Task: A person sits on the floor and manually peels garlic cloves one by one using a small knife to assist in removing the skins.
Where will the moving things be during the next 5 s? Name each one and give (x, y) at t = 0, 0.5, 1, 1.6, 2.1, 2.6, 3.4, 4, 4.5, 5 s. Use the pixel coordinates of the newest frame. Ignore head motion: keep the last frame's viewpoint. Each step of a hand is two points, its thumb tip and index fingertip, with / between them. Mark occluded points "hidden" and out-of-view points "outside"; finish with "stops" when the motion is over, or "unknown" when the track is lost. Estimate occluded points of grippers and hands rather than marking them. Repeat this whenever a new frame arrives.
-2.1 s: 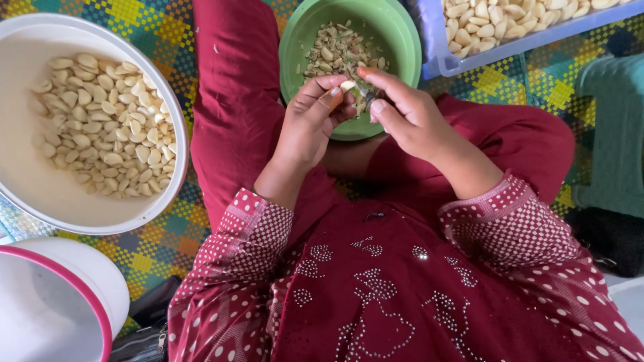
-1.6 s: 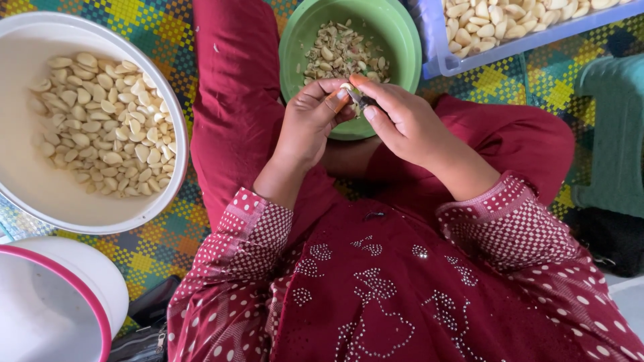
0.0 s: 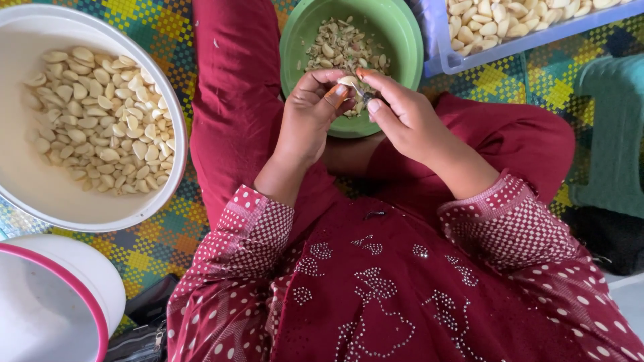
small black-handled knife: (365, 94) (360, 94) (360, 98) (360, 99) (361, 98) (369, 96) (362, 94) (365, 85) (406, 55) (419, 63)
garlic clove: (348, 81) (352, 78) (351, 83) (351, 85) (350, 85) (355, 92) (345, 81) (331, 80) hidden hidden
left hand: (344, 88)/(342, 74) (347, 91)/(342, 80) (341, 90)/(342, 80) (343, 94)/(345, 82) (343, 94)/(342, 84) (347, 96)/(347, 87) (342, 91)/(340, 73) (330, 90)/(325, 70) (162, 123)/(146, 97) (309, 58)/(322, 56)
right hand: (374, 103)/(362, 76) (366, 103)/(361, 65) (367, 106)/(355, 68) (367, 108)/(354, 73) (369, 106)/(356, 73) (372, 106)/(358, 81) (368, 104)/(353, 81) (371, 95)/(355, 71) (415, 64)/(395, 39) (403, 75)/(395, 72)

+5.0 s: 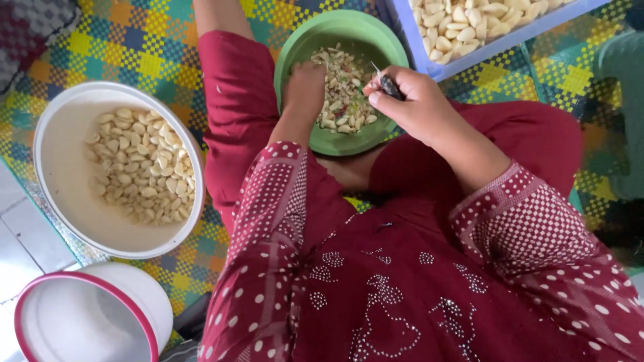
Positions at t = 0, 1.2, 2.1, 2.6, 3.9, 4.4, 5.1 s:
small black-handled knife: (386, 81) (342, 127) (355, 103) (363, 90) (363, 95) (340, 120) (340, 122)
left hand: (305, 86)/(318, 81) (328, 126)/(322, 119) (332, 132)/(317, 118) (157, 175)/(131, 162) (325, 117)/(318, 107) (324, 119)/(318, 102) (332, 122)/(323, 102)
right hand: (372, 95)/(367, 93) (346, 136)/(331, 109) (360, 108)/(343, 92) (368, 98)/(350, 79) (366, 103)/(350, 87) (346, 127)/(333, 100) (343, 127)/(329, 105)

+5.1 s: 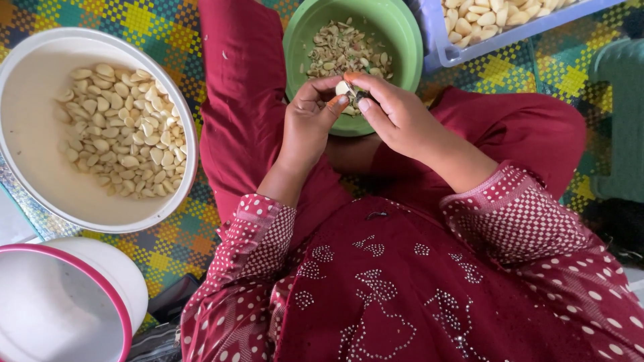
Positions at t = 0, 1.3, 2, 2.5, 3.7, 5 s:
small black-handled knife: (359, 96) (355, 103) (358, 92) (354, 109) (356, 105) (389, 63)
left hand: (347, 97)/(338, 75) (331, 98)/(327, 83) (344, 101)/(338, 88) (329, 98)/(329, 84) (336, 100)/(334, 87) (328, 91)/(334, 84)
right hand: (362, 102)/(349, 76) (361, 111)/(346, 82) (363, 97)/(354, 82) (360, 117)/(345, 88) (361, 113)/(346, 94) (397, 70)/(383, 48)

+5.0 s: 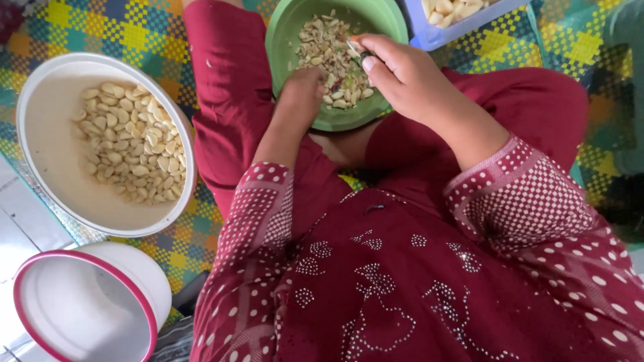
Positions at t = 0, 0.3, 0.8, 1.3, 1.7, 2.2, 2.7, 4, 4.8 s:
small black-handled knife: (361, 55) (363, 56) (351, 59) (344, 76) (332, 93) (332, 94) (330, 94) (360, 48) (356, 55)
garlic clove: hidden hidden (319, 72) (290, 91) (309, 78) (316, 80) (318, 83) hidden hidden
left hand: (317, 86)/(322, 79) (313, 93)/(324, 94) (316, 74)/(316, 61) (285, 96)/(280, 81) (307, 88)/(302, 73) (313, 90)/(301, 73) (319, 93)/(304, 74) (300, 68)/(313, 60) (306, 62)/(307, 42)
right hand: (368, 62)/(355, 40) (369, 63)/(356, 42) (359, 68)/(348, 45) (346, 83)/(337, 59) (339, 100)/(327, 72) (336, 101)/(322, 66) (334, 101)/(321, 69) (366, 58)/(356, 33) (361, 65)/(350, 41)

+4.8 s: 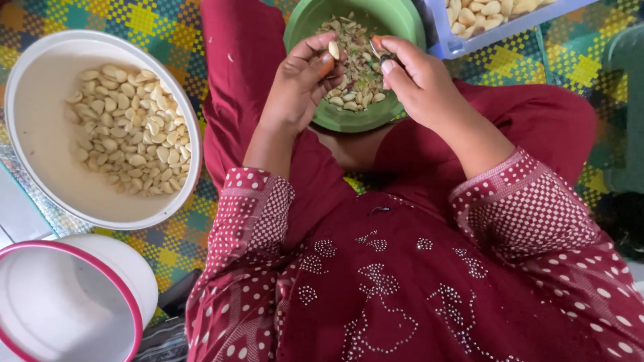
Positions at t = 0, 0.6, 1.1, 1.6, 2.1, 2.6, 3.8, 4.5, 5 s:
small black-handled knife: (382, 56) (366, 86) (362, 84) (375, 67) (390, 65) (393, 53) (365, 83) (371, 69) (365, 80)
garlic clove: (333, 49) (352, 77) (351, 84) hidden hidden hidden hidden hidden hidden
left hand: (331, 59)/(333, 39) (344, 82)/(345, 73) (347, 85)/(347, 79) (145, 144)/(148, 122) (327, 94)/(338, 90) (335, 88)/(338, 78) (349, 82)/(347, 71) (352, 78)/(347, 58) (343, 75)/(347, 57)
right hand: (387, 66)/(376, 42) (370, 94)/(355, 60) (368, 91)/(356, 72) (382, 73)/(367, 52) (379, 79)/(383, 79) (382, 61)/(377, 39) (370, 94)/(356, 61) (375, 78)/(363, 48) (371, 89)/(360, 52)

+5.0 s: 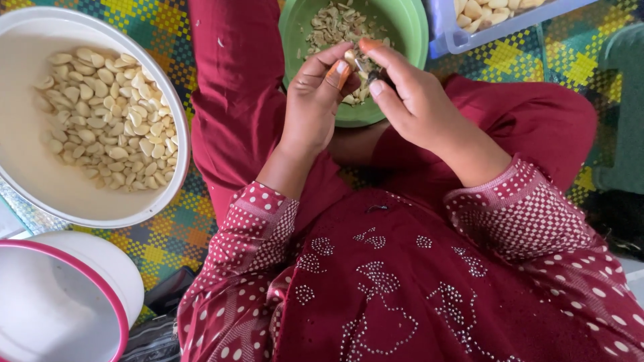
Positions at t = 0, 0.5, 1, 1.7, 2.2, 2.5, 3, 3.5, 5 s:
garlic clove: (351, 56) (356, 63) (355, 62) (355, 59) (361, 65) (358, 62) (356, 63) stops
left hand: (344, 67)/(348, 48) (352, 73)/(356, 49) (352, 74)/(355, 51) (352, 72)/(354, 48) (356, 78)/(358, 55) (351, 73)/(356, 49) stops

